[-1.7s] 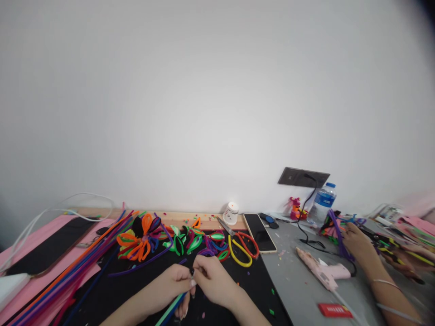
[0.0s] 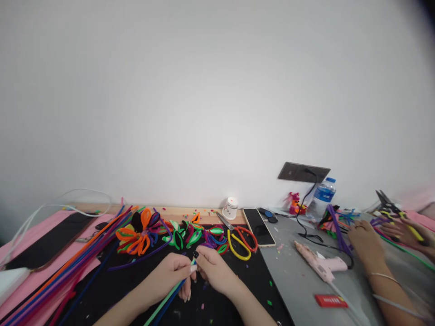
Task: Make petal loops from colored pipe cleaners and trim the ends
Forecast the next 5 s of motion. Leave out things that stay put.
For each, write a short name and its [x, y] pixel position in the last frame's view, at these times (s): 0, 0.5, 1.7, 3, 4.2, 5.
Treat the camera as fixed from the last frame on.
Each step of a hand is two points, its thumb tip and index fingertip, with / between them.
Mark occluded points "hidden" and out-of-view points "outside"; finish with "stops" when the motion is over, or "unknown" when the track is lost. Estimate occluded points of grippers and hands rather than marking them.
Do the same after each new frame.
green and blue pipe cleaner bundle: [169, 300] [167, 295] [174, 297] [175, 293] [176, 291] [178, 289]
left hand: [200, 266]/[194, 281] [200, 267]/[193, 279] [199, 275]/[194, 291] [199, 272]/[196, 288] [201, 269]/[198, 285] [201, 261]/[199, 277]
right hand: [194, 255]/[199, 267] [196, 258]/[199, 267] [194, 266]/[199, 269] [194, 264]/[201, 274] [196, 262]/[202, 268] [195, 253]/[186, 266]

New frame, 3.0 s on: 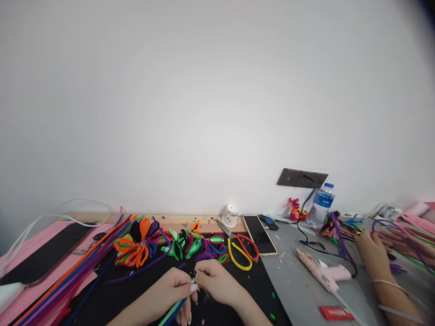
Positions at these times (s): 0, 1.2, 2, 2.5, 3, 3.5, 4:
green and blue pipe cleaner bundle: [174, 309] [175, 306] [178, 304] [179, 307] [185, 283] [180, 272] [178, 275]
left hand: [199, 285]/[196, 302] [201, 282]/[197, 299] [201, 273]/[199, 290] [202, 277]/[199, 294] [197, 269]/[197, 278] [183, 252]/[185, 256] [184, 254]/[183, 253]
right hand: [194, 277]/[201, 287] [196, 274]/[202, 281] [195, 264]/[186, 278] [194, 262]/[188, 275] [204, 253]/[205, 257] [193, 275]/[188, 285] [186, 284]/[178, 292]

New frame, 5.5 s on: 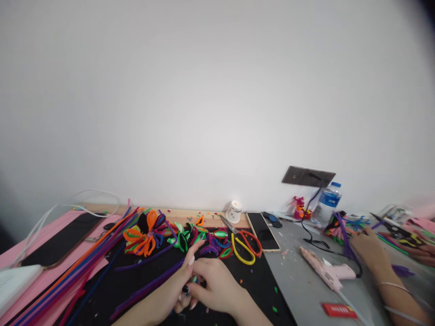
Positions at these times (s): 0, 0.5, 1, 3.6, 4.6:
green and blue pipe cleaner bundle: [186, 288] [186, 282] hidden [170, 241] [169, 254]
purple pipe cleaner: [145, 287] [145, 287] [182, 263] [191, 243] [187, 249]
left hand: [196, 257]/[198, 246] [196, 253]/[204, 250] [179, 265]/[176, 266] [179, 231]/[179, 224] [172, 227]/[182, 224]
right hand: [192, 286]/[194, 285] [193, 277]/[194, 284] [205, 257]/[205, 272] unknown

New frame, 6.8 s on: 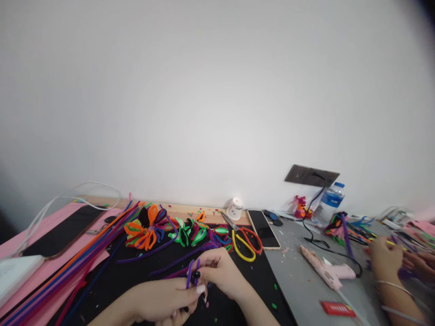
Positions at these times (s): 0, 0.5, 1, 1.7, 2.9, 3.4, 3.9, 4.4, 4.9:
green and blue pipe cleaner bundle: hidden [193, 290] [196, 252] [203, 246] [202, 247] [200, 244] [195, 253] [198, 253] [202, 254]
purple pipe cleaner: [192, 273] [193, 288] [203, 248] [205, 244] [205, 246] [206, 241] [207, 248] stops
left hand: [208, 283]/[191, 309] [211, 300]/[188, 323] [200, 256]/[205, 255] [195, 250]/[196, 264] [196, 249]/[193, 264] [196, 246]/[193, 261] [199, 252]/[192, 268] [198, 254]/[198, 272] [202, 256]/[193, 274]
right hand: [195, 274]/[191, 272] [191, 274]/[191, 275] [215, 235]/[216, 247] [218, 233]/[216, 245] [216, 235]/[218, 244] [218, 233]/[215, 241] [204, 253]/[205, 247] [206, 245]/[210, 249] [208, 243]/[212, 248]

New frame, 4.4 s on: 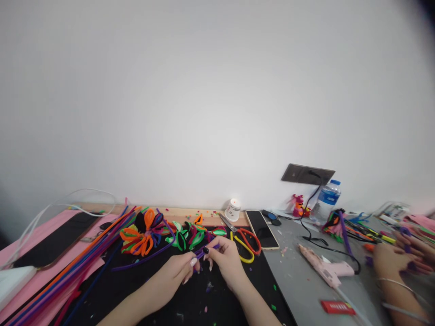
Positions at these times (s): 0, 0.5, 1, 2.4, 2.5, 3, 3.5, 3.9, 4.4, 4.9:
green and blue pipe cleaner bundle: [196, 256] [199, 257] [199, 257] [194, 249] [194, 251] [195, 266] hidden hidden hidden hidden
purple pipe cleaner: [205, 251] [205, 252] [204, 253] [204, 245] [202, 250] [206, 259] [201, 252] [202, 255] [195, 260] [194, 254]
left hand: [195, 257]/[195, 276] [200, 259]/[191, 278] [199, 258]/[193, 279] [195, 248]/[190, 262] [195, 249]/[189, 263] [196, 261]/[188, 274] [196, 264]/[188, 276] [196, 263]/[186, 277] [196, 276]/[184, 286] [195, 268]/[184, 280]
right hand: [204, 248]/[208, 252] [206, 246]/[209, 251] [208, 244]/[211, 249] [203, 251]/[203, 251] [203, 252]/[201, 252] [198, 262]/[198, 263] [198, 261]/[203, 274] [197, 262]/[202, 275] [191, 272]/[198, 283] [196, 266]/[202, 278]

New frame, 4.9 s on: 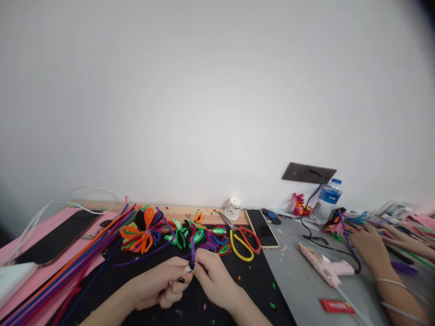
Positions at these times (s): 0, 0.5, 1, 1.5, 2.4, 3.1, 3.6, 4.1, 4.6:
green and blue pipe cleaner bundle: hidden [194, 263] [194, 258] [194, 260] [196, 260] [188, 254] [194, 260] [201, 257] [199, 266]
purple pipe cleaner: [193, 253] [199, 249] [199, 254] [203, 259] [201, 247] [190, 237] [188, 242] [191, 248] [186, 261]
left hand: [194, 266]/[183, 278] [197, 262]/[193, 277] [193, 259]/[189, 275] [198, 260]/[191, 275] [198, 262]/[194, 280] [193, 244]/[198, 241] [194, 247]/[198, 239] [193, 252]/[200, 237] [194, 247]/[199, 253]
right hand: [195, 264]/[201, 276] [197, 257]/[204, 270] [201, 247]/[200, 263] [197, 260]/[195, 255] [202, 259]/[206, 268] [202, 246]/[204, 245] [196, 254]/[200, 260] [203, 245]/[210, 253] [201, 251]/[207, 256]

